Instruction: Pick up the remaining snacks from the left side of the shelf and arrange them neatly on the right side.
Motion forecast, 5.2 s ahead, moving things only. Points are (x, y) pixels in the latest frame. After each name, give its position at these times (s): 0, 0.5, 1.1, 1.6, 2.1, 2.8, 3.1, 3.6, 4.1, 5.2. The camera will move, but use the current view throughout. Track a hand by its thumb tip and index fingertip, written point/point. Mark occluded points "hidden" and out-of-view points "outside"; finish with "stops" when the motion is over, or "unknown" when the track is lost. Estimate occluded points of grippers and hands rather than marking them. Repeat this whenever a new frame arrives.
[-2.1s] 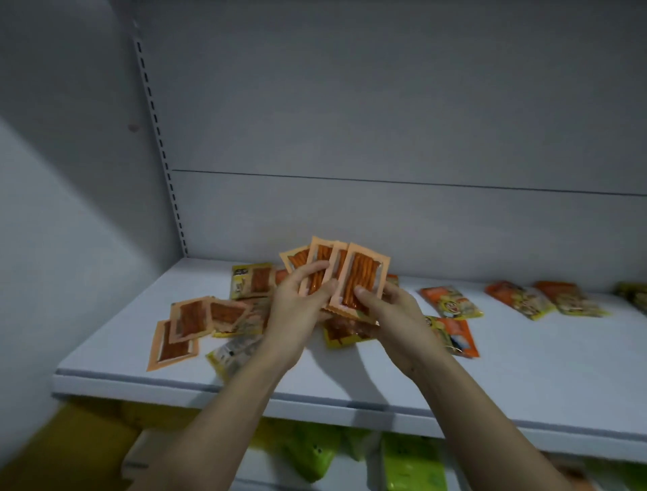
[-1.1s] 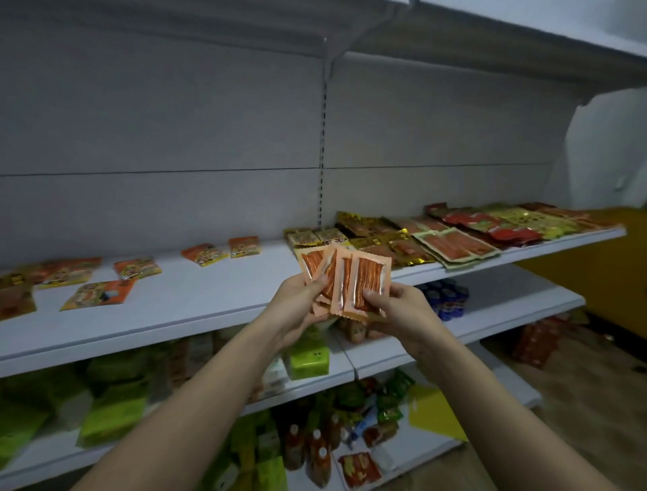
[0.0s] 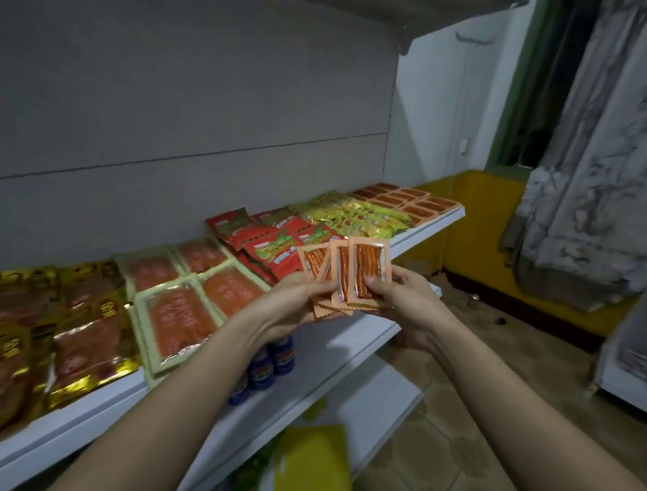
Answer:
orange spicy strip packet: (369, 270) (442, 219) (429, 188) (411, 214) (419, 211) (431, 206) stops
orange spicy strip packet: (343, 271) (427, 215) (394, 169) (396, 172) (431, 187) (429, 206) stops
orange spicy strip packet: (327, 271) (410, 218) (375, 172) (378, 176) (414, 192) (410, 189) (419, 185) (434, 188) (434, 201) (434, 203)
orange spicy strip packet: (313, 261) (401, 213) (368, 170) (372, 173) (410, 190) (405, 188) (412, 185) (427, 186) (415, 187) (447, 199)
left hand: (339, 286)/(348, 281) (434, 234)/(425, 222) (392, 179)/(388, 172) (394, 181)/(385, 177) (430, 196)/(420, 192) (414, 190)/(410, 188) (420, 186)/(420, 183) (432, 191)/(434, 187) (413, 186)/(414, 189) (426, 189)/(422, 192)
right hand: (365, 279)/(359, 275) (439, 225)/(435, 222) (433, 185)/(430, 190) (412, 210)/(412, 201) (424, 190)/(419, 180) (423, 209)/(416, 196) (425, 184)/(424, 182) (435, 186)/(434, 179) (433, 197)/(434, 192) (446, 190)/(447, 189)

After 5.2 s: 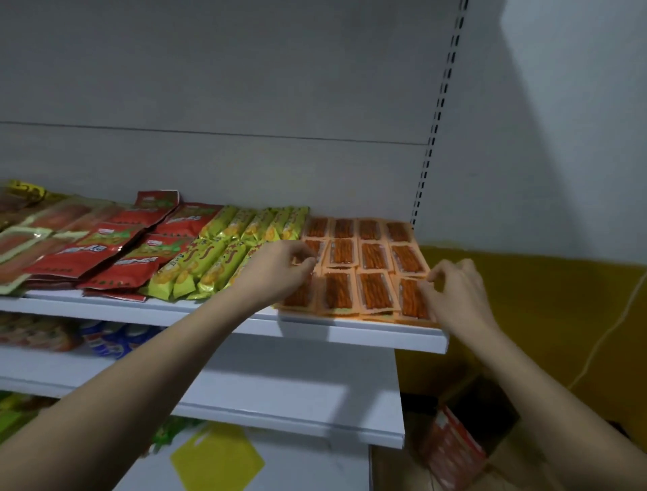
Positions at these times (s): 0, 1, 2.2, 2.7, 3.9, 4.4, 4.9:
left hand: (311, 257)/(314, 260) outside outside outside outside outside outside
right hand: (420, 281)/(429, 281) outside outside outside outside outside outside

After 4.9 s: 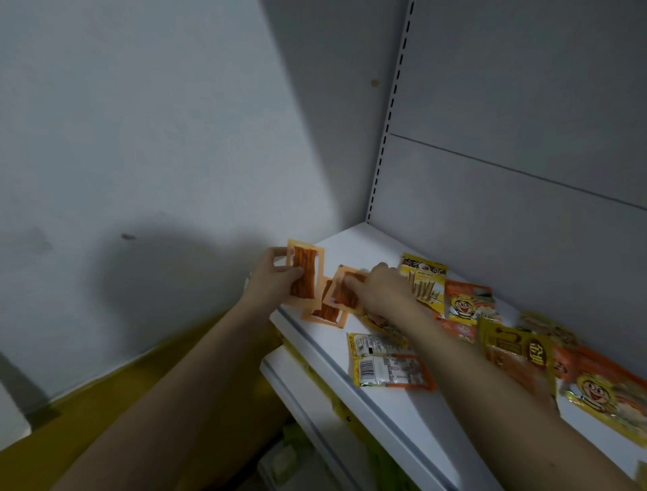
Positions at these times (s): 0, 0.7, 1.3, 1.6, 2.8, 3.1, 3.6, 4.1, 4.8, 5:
orange spicy strip packet: (304, 272) (280, 270) (271, 254) (264, 250) (311, 247) (325, 245) (349, 235) (351, 236) hidden hidden
orange spicy strip packet: (346, 290) (332, 263) (289, 279) (279, 276) (314, 264) (323, 264) (346, 255) (347, 253) hidden hidden
orange spicy strip packet: (328, 310) (328, 310) (325, 302) (319, 301) (334, 279) (340, 281) (350, 268) (351, 264) hidden hidden
orange spicy strip packet: (379, 300) (379, 300) (379, 300) (379, 300) (379, 302) (374, 276) (362, 273) (366, 273) outside hidden
yellow biscuit stick packet: (423, 283) (423, 283) (423, 283) (423, 283) (423, 283) (420, 281) (415, 276) (428, 257) outside hidden
left hand: (299, 268)/(292, 252) (276, 265)/(277, 260) (286, 273)/(278, 264) (274, 268)/(271, 260) (330, 267)/(315, 253) (338, 263)/(335, 254) (368, 267)/(355, 245) (370, 266)/(358, 247) outside unknown
right hand: (345, 274)/(373, 277) (341, 269)/(350, 258) (321, 294)/(343, 281) (321, 307)/(326, 282) (379, 293)/(384, 288) (381, 271)/(383, 270) (415, 283)/(443, 278) (436, 260)/(438, 264) outside unknown

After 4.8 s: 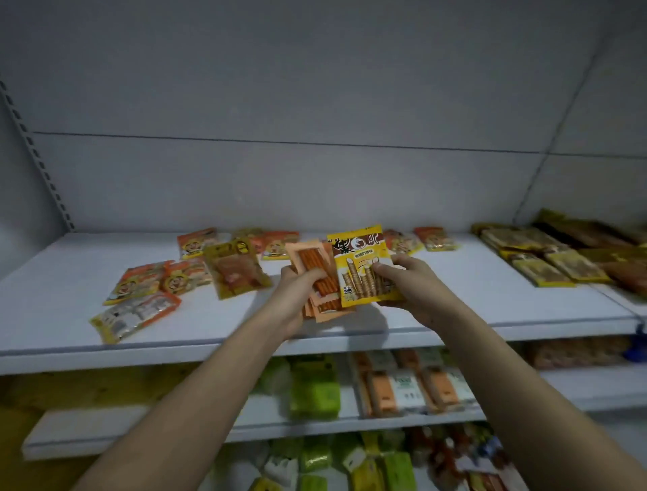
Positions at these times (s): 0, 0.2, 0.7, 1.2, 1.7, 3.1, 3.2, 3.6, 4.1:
orange spicy strip packet: (316, 273) (439, 303) outside (604, 265) (566, 273) outside outside outside outside
yellow biscuit stick packet: (362, 266) (517, 307) outside outside (605, 265) hidden hidden hidden hidden
left hand: (323, 274)/(319, 267) (444, 306)/(432, 294) outside/(643, 324) (597, 266)/(594, 261) (558, 272)/(548, 269) outside outside outside outside
right hand: (374, 264)/(372, 268) (514, 301)/(506, 305) outside outside (556, 266)/(550, 267) outside outside outside outside

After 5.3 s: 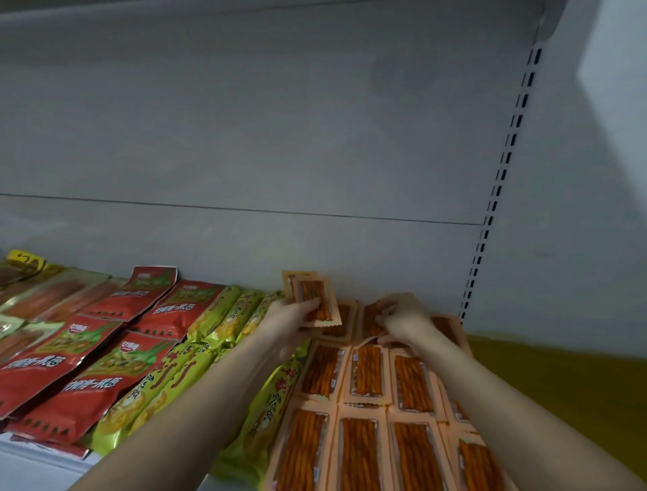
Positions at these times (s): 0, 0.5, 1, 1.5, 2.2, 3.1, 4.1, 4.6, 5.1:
orange spicy strip packet: (295, 282) (328, 288) (355, 299) (406, 307) (445, 330) hidden hidden hidden hidden
orange spicy strip packet: (315, 300) (353, 302) (419, 319) (414, 323) (408, 328) hidden hidden hidden hidden
left hand: (318, 304)/(323, 298) (355, 305)/(351, 304) (353, 310)/(356, 309) (398, 317)/(393, 311) (397, 347)/(390, 331) outside outside outside outside
right hand: (378, 316)/(375, 311) (364, 302)/(371, 286) (439, 324)/(428, 315) (402, 308)/(409, 292) (445, 318)/(453, 314) outside outside outside outside

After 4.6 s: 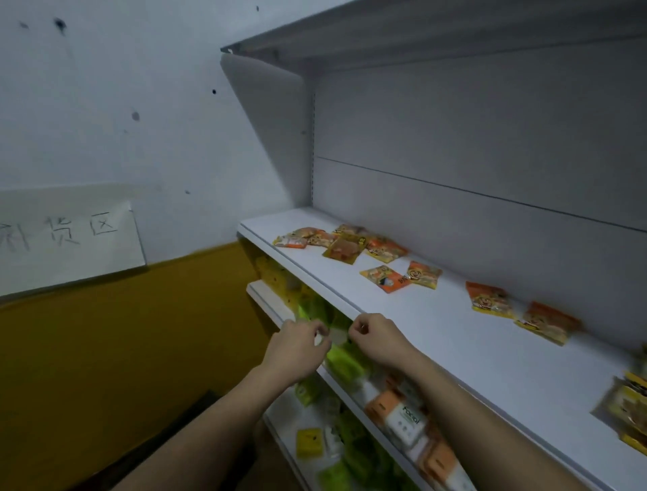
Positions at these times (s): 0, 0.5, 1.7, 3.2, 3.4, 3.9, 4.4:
gold-edged meat snack pouch: (345, 249) (345, 249) (405, 303) outside outside outside outside
left hand: (333, 333)/(328, 332) (323, 259)/(323, 257) (367, 285)/(377, 282) outside outside outside outside
right hand: (353, 331)/(351, 338) (344, 259)/(351, 257) (415, 318)/(426, 314) outside outside outside outside

